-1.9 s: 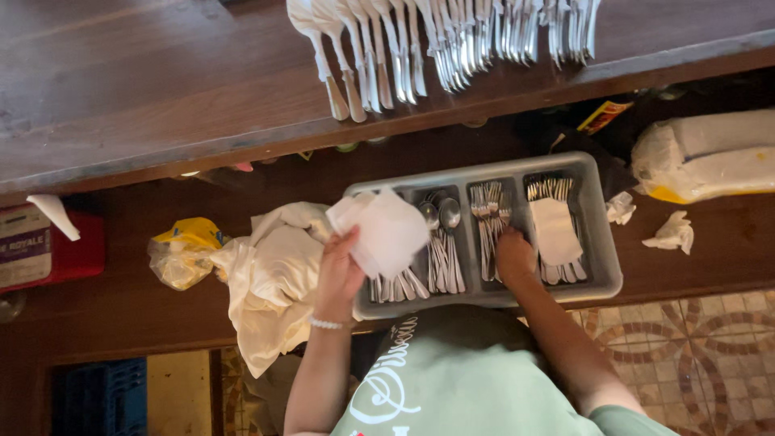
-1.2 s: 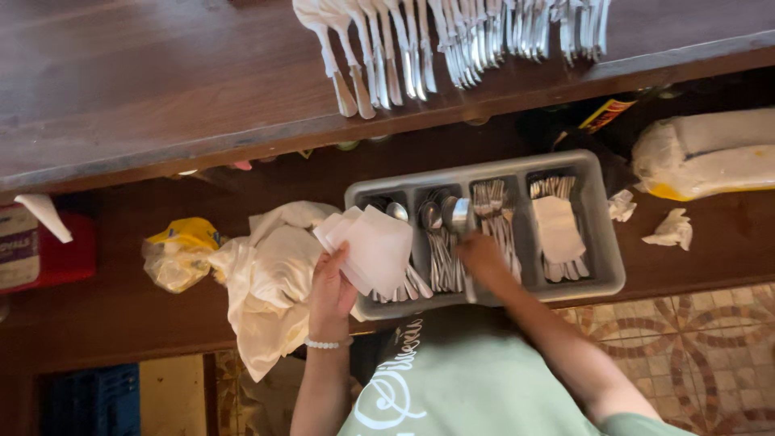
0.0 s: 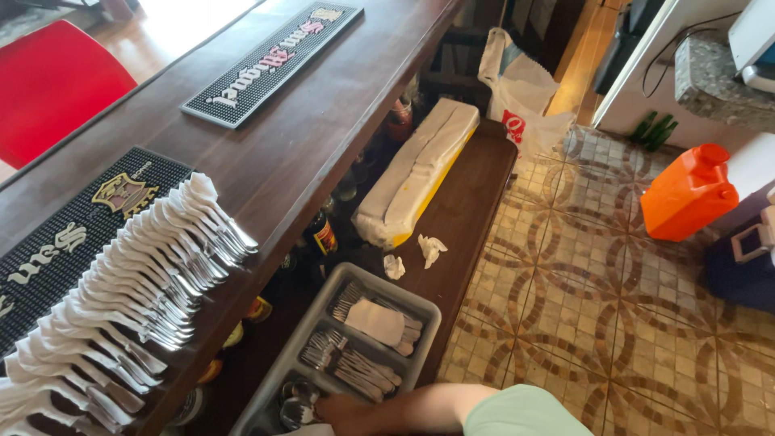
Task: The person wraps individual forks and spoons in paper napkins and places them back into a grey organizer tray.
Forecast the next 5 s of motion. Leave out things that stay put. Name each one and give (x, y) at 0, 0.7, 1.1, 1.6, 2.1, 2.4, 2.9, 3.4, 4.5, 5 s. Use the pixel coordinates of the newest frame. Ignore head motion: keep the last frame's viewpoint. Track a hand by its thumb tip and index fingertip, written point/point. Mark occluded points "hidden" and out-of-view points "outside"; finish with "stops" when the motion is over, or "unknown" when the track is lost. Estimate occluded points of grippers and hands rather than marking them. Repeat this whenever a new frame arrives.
white paper napkin: (312, 431) outside (285, 425) outside outside outside outside outside outside outside
metal fork: hidden (370, 358) (353, 345) (305, 422) outside outside outside outside outside (235, 419)
metal spoon: (303, 409) (368, 353) (350, 334) (311, 414) (303, 430) outside outside (323, 430) (279, 428) (246, 408)
left hand: (288, 392)/(289, 386) (280, 402)/(280, 398) (285, 434)/(281, 419) outside/(251, 432) outside outside outside/(247, 435) outside outside outside
right hand: (335, 431)/(329, 418) (356, 339)/(353, 336) (347, 338)/(350, 340) (317, 421)/(322, 422) outside outside outside (281, 432)/(263, 414) (284, 423)/(260, 429) (252, 425)/(245, 394)

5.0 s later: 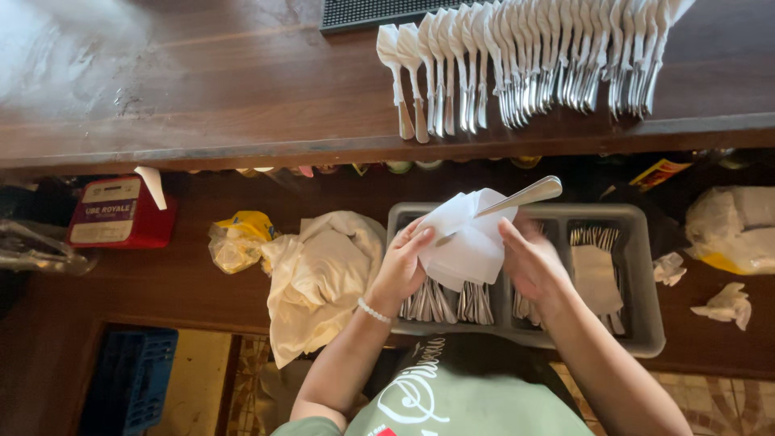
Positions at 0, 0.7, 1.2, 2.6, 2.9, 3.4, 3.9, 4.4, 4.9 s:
white paper napkin: (466, 236) (466, 223) (469, 235) (447, 248) (456, 253) (440, 229) (434, 227) (447, 221) (414, 215)
metal fork: (496, 207) (493, 207) (503, 227) (472, 262) (482, 271) (484, 238) (482, 231) (464, 252) (430, 251)
metal spoon: (496, 207) (493, 207) (503, 227) (472, 262) (482, 271) (484, 238) (482, 231) (464, 252) (430, 251)
left hand: (430, 232)/(444, 216) (434, 230)/(442, 218) (443, 240)/(457, 220) (434, 225)/(455, 214) (447, 230)/(467, 219) (440, 213)/(460, 201) (438, 215)/(457, 201) (444, 217)/(455, 209) (406, 204)/(427, 219)
right hand: (502, 226)/(511, 200) (453, 286)/(435, 253) (455, 240)/(453, 239) (486, 277)/(485, 265) (467, 240)/(459, 236) (464, 248)/(452, 225) (470, 251)/(451, 223) (461, 227)/(455, 228) (449, 297)/(439, 297)

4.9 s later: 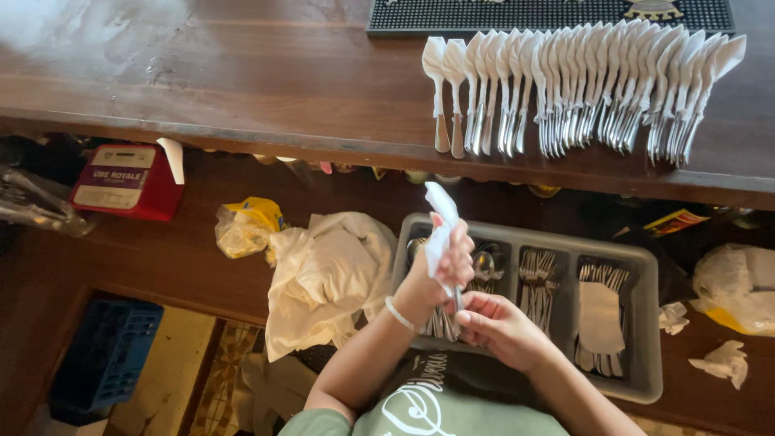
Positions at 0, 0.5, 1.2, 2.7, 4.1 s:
white paper napkin: (441, 228) (459, 226) (445, 229) (449, 235) (486, 250)
metal fork: (452, 266) (456, 266) (449, 273) (452, 303) (479, 288)
metal spoon: (452, 266) (456, 266) (449, 273) (452, 303) (479, 288)
left hand: (435, 216)/(455, 235) (437, 237)/(462, 256) (438, 266)/(455, 278) (470, 263)/(483, 284) (486, 290)/(491, 281)
right hand: (464, 315)/(452, 313) (452, 303)/(450, 297) (446, 315)/(449, 303) (467, 360)/(447, 361) (460, 310)/(463, 297)

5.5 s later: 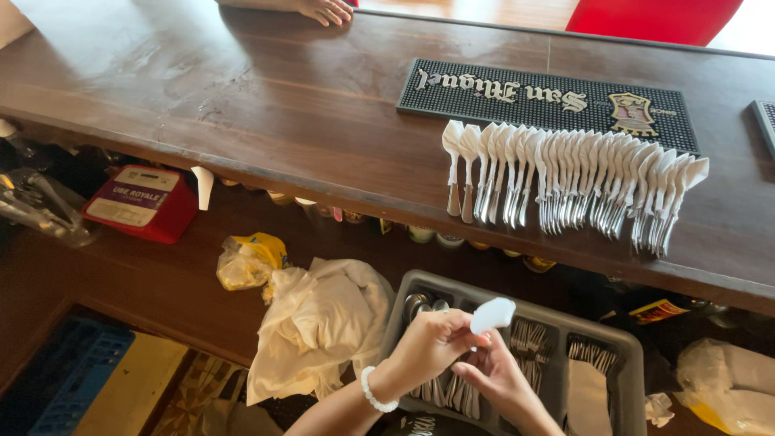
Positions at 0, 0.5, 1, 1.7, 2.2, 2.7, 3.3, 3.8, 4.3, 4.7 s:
white paper napkin: (490, 317) (507, 322) (557, 313) (752, 169) (702, 215) stops
metal fork: (480, 343) (499, 353) (540, 338) (719, 208) (693, 231) stops
metal spoon: (480, 343) (499, 353) (540, 338) (719, 208) (693, 231) stops
white paper napkin: (587, 397) (587, 397) (587, 397) (587, 397) (587, 397) (593, 394) (592, 389) (599, 393) (557, 378) (546, 362)
left hand: (480, 340)/(483, 332) (494, 359)/(501, 355) (526, 348)/(535, 302) (450, 371)/(453, 340) (457, 377)/(458, 351) (446, 395)/(457, 371) (471, 373)/(474, 354) (471, 378)/(476, 361) (539, 367)/(539, 343) (539, 361)/(540, 352)
right hand: (461, 362)/(464, 332) (468, 376)/(471, 359) (521, 342)/(535, 329) (721, 188)/(732, 183) (715, 286)/(730, 287) (591, 404)/(597, 397) (594, 394)/(600, 395) (608, 397)/(613, 398) (574, 381)/(572, 376) (549, 370)/(550, 367)

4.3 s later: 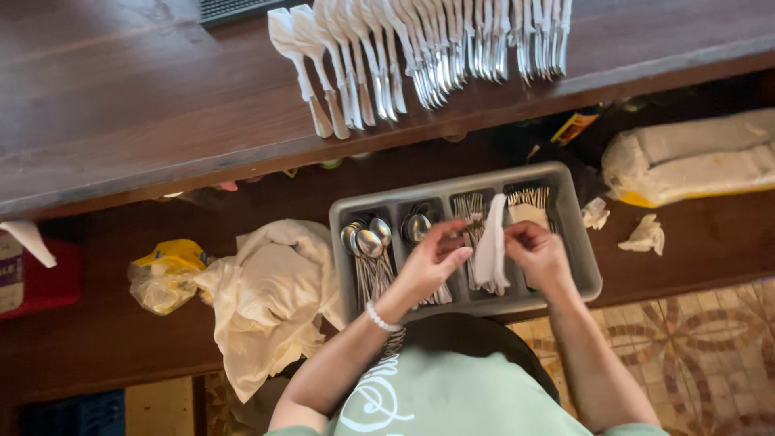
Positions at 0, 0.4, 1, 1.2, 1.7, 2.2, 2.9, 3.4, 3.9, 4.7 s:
white paper napkin: (490, 245) (471, 243) (467, 250) (460, 244) (496, 257) (469, 255) (439, 242) (434, 241) (437, 246) (443, 226)
white paper napkin: hidden hidden hidden hidden (420, 237) (429, 248) (429, 243) (430, 242) (435, 246) (441, 229)
left hand: (467, 251)/(461, 225) (465, 246)/(464, 235) (446, 239)/(454, 239) (428, 234)/(431, 233) (416, 231)/(416, 232) (429, 237)/(428, 237) (430, 239)/(426, 237) (436, 242)/(431, 236) (427, 239)/(430, 236) (445, 257)/(436, 233)
right hand: (506, 239)/(504, 235) (479, 245)/(480, 241) (475, 248)/(469, 243) (482, 235)/(468, 232) (514, 252)/(498, 237) (481, 243)/(452, 234) (448, 241)/(452, 237) (443, 242)/(450, 237) (445, 243)/(449, 237) (452, 233)/(450, 228)

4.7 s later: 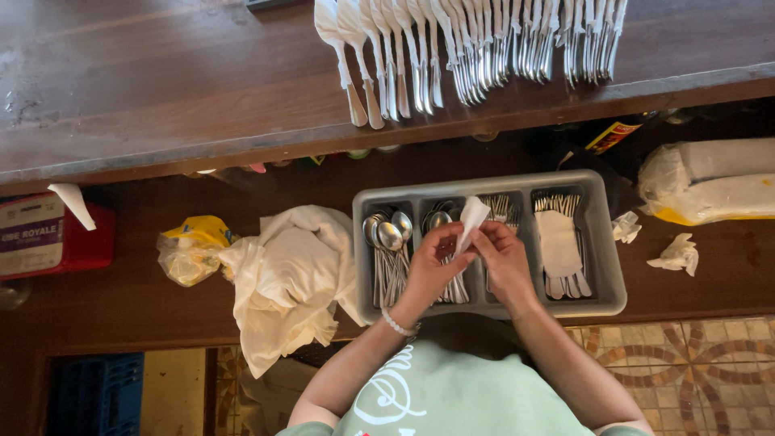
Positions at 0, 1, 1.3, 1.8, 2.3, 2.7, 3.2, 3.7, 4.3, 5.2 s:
white paper napkin: (469, 225) (466, 227) (466, 234) (467, 231) (461, 241) (503, 242) (461, 236) (456, 241) (457, 244) (458, 238)
white paper napkin: (466, 228) (464, 229) (462, 237) (463, 237) (454, 246) (439, 240) (450, 244) stops
left hand: (468, 256)/(461, 232) (459, 247)/(454, 243) (453, 242)/(451, 237) (460, 244)/(452, 227) (448, 240)/(462, 235) (433, 231)/(442, 227) (465, 239)/(456, 223) (454, 234)/(459, 229) (457, 234)/(464, 234) (453, 237)/(458, 227)
right hand: (477, 232)/(475, 228) (464, 240)/(469, 233) (472, 235)/(470, 234) (470, 236)/(464, 234) (472, 234)/(465, 235) (505, 231)/(504, 237) (463, 247)/(470, 225) (465, 246)/(472, 228) (463, 248)/(472, 230) (472, 244)/(474, 235)

